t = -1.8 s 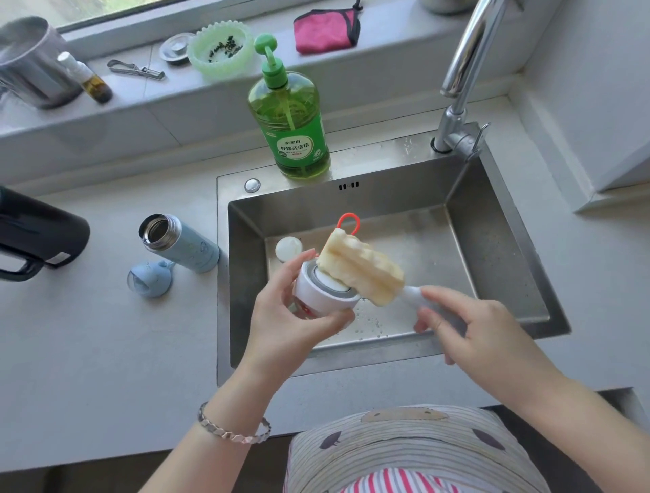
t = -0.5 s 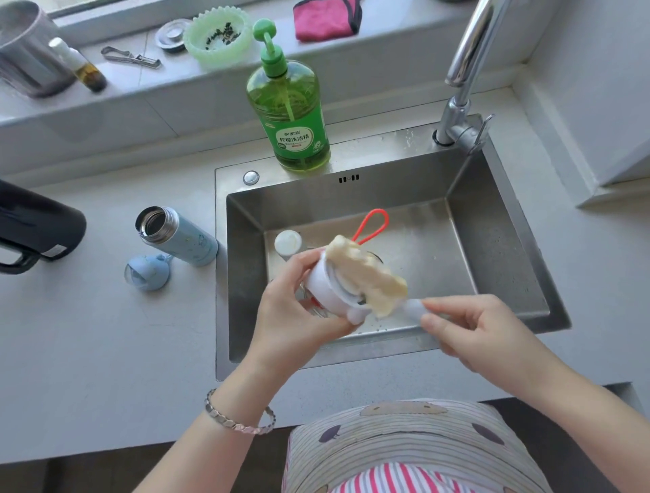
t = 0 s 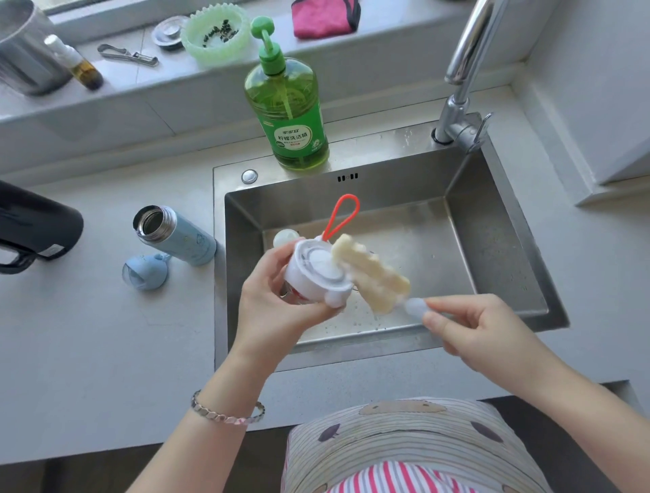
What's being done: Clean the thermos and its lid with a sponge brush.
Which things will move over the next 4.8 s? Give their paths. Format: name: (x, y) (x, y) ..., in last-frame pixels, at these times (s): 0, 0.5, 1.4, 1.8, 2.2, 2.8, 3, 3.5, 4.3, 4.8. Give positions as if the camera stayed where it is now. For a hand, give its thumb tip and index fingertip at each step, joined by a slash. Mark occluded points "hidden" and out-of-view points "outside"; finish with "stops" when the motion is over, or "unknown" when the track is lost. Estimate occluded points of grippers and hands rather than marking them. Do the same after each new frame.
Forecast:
white thermos lid with red loop: (317, 272) (317, 277) (334, 316) (317, 290) (305, 277) (312, 283) (311, 283) (274, 311) (277, 280) (272, 282)
yellow sponge brush with blue handle: (376, 276) (407, 249) (359, 269) (382, 280) (389, 262) (377, 254) (368, 261) (409, 278) (360, 254) (338, 252)
left hand: (352, 309)/(319, 246) (352, 315)/(324, 248) (351, 338)/(356, 281) (350, 322)/(335, 262) (357, 315)/(317, 244) (339, 299)/(323, 260) (342, 301)/(320, 261) (297, 325)/(279, 294) (284, 291)/(268, 264) (165, 245)/(162, 234)
right hand: (411, 311)/(395, 301) (446, 291)/(425, 274) (407, 306)/(389, 299) (421, 307)/(406, 292) (427, 300)/(415, 286) (414, 292)/(403, 281) (409, 300)/(401, 288) (437, 303)/(433, 295) (385, 271)/(381, 267) (366, 273)/(364, 266)

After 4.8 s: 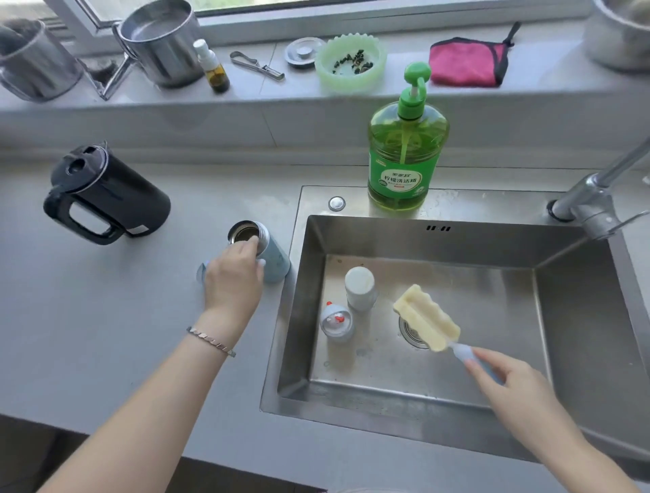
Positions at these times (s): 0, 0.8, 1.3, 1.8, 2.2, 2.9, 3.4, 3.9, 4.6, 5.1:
yellow sponge brush with blue handle: (431, 321) (460, 375) (518, 359) (486, 361) (524, 334) (545, 320) (556, 344) (526, 345) (473, 359) (502, 341)
light blue patterned thermos: (264, 253) (425, 361) (446, 372) (456, 363) (447, 340) (458, 375) (486, 378) (450, 351) (466, 343) (447, 334)
left hand: (253, 264)/(252, 251) (404, 376)/(407, 364) (448, 407)/(459, 395) (431, 373)/(446, 375) (428, 329)/(437, 341) (422, 349)/(427, 359) (448, 394)/(467, 385) (444, 376)/(461, 383) (431, 347)/(446, 347) (425, 330)/(437, 340)
right hand: (463, 359)/(457, 346) (505, 443)/(482, 405) (549, 420)/(530, 388) (545, 429)/(524, 389) (562, 406)/(541, 368) (535, 413)/(545, 356) (553, 374)/(529, 386) (556, 402)/(527, 379) (519, 423)/(493, 407) (539, 410)/(517, 381)

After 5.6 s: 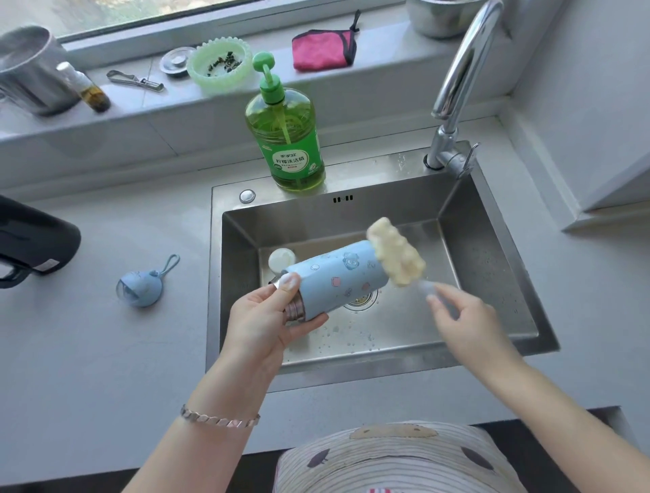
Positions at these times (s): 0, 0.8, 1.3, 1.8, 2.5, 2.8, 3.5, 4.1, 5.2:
yellow sponge brush with blue handle: (399, 255) (384, 254) (371, 262) (346, 277) (367, 255) (386, 242) (404, 275) (381, 256) (385, 250)
light blue patterned thermos: (335, 280) (338, 291) (332, 287) (334, 284) (321, 273) (323, 275) (326, 297) (329, 297) (332, 303)
left hand: (297, 275)/(311, 286) (317, 304)/(326, 296) (331, 308)/(313, 319) (299, 289)/(308, 289) (281, 273)/(292, 278) (281, 274)/(291, 281) (280, 300)/(294, 306) (282, 288)/(295, 300) (297, 254)/(306, 279)
right hand: (430, 295)/(420, 281) (417, 294)/(399, 280) (402, 300)/(384, 297) (389, 312)/(371, 302) (400, 298)/(384, 290) (416, 285)/(405, 273) (432, 305)/(418, 296) (415, 301)/(394, 289) (371, 316)/(377, 296)

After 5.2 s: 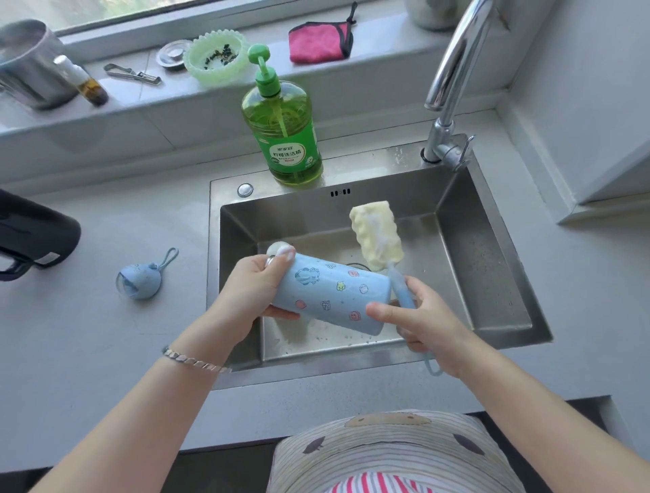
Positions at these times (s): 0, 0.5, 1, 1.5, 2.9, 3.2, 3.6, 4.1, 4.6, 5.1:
yellow sponge brush with blue handle: (379, 241) (380, 245) (365, 270) (346, 279) (359, 281) (358, 280) (364, 259) (362, 267) (348, 268) (366, 274)
light blue patterned thermos: (326, 293) (319, 281) (302, 321) (319, 341) (295, 297) (296, 303) (298, 301) (304, 301) (307, 313) (299, 313)
left hand: (292, 245)/(300, 269) (318, 248)/(296, 260) (340, 303)/(314, 285) (360, 326)/(336, 296) (321, 329)/(315, 261) (314, 344)/(314, 271) (333, 318)/(311, 257) (340, 289)/(315, 264) (337, 290)/(316, 274) (326, 302)/(313, 268)
right hand: (364, 305)/(371, 286) (355, 309)/(356, 292) (414, 304)/(391, 288) (406, 316)/(381, 284) (423, 290)/(384, 274) (418, 286)/(380, 271) (407, 281)/(385, 272) (401, 303)/(376, 281) (394, 311)/(372, 284) (409, 317)/(387, 291)

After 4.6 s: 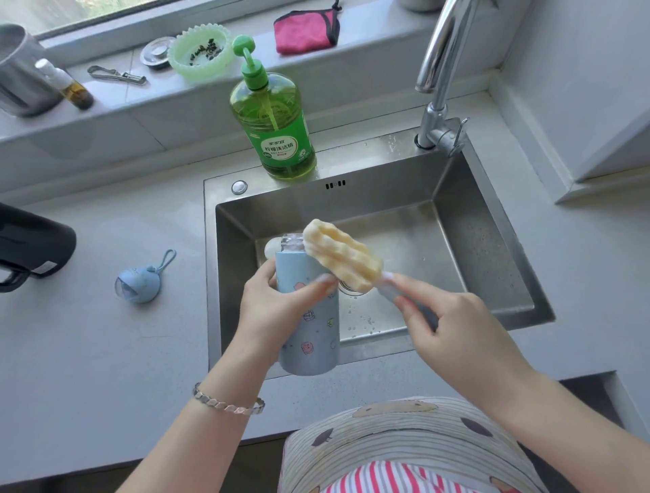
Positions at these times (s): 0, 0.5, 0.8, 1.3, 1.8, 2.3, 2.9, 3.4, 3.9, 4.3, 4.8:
yellow sponge brush with blue handle: (346, 258) (364, 264) (366, 275) (367, 299) (370, 275) (358, 279) (359, 307) (359, 309) (351, 296) (346, 284) (356, 290)
light blue patterned thermos: (307, 306) (299, 306) (292, 296) (318, 328) (308, 307) (312, 313) (321, 322) (320, 328) (300, 312) (301, 311) (325, 318)
left hand: (336, 281)/(314, 266) (325, 294)/(310, 260) (323, 329)/(310, 263) (340, 367)/(332, 288) (335, 345)/(328, 274) (343, 347)/(333, 284) (350, 359)/(336, 286) (338, 368)/(334, 288) (325, 351)/(314, 275) (327, 351)/(315, 279) (353, 356)/(341, 281)
right hand: (394, 298)/(371, 273) (410, 304)/(387, 279) (426, 277)/(439, 293) (385, 273)/(438, 277) (389, 263)/(415, 267) (379, 269)/(412, 279) (365, 300)/(400, 301) (366, 297)/(409, 310) (393, 302)/(419, 311) (417, 248)/(410, 258) (396, 249)/(391, 251)

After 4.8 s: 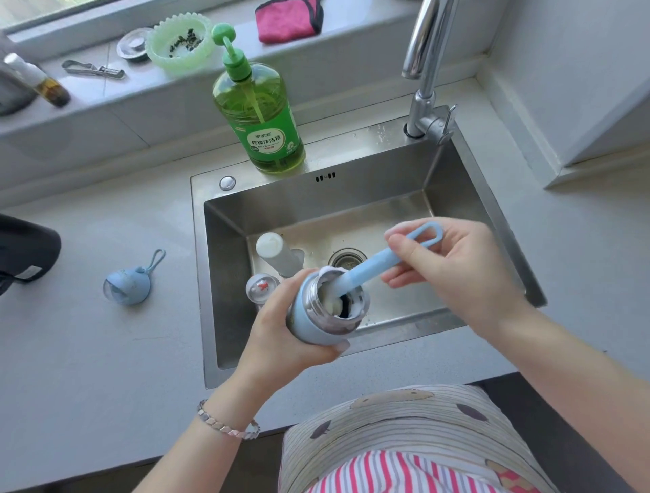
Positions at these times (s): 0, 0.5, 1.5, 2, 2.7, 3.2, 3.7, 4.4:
yellow sponge brush with blue handle: (347, 283) (341, 282) (343, 288) (342, 295) (333, 295) (332, 285) (339, 299) (335, 295)
light blue patterned thermos: (318, 312) (317, 310) (303, 301) (308, 302) (309, 311) (323, 317) (308, 307) (306, 300)
left hand: (347, 349)/(333, 274) (349, 352)/(336, 270) (340, 337)/(310, 257) (341, 327)/(310, 260) (342, 350)/(325, 268) (347, 361)/(335, 277) (338, 342)/(321, 259) (340, 335)/(318, 256)
right hand: (387, 239)/(382, 241) (372, 244)/(363, 246) (411, 195)/(387, 241) (412, 201)/(387, 258) (366, 239)/(361, 271) (360, 214)/(352, 237) (353, 242)/(353, 276) (330, 253)/(332, 281)

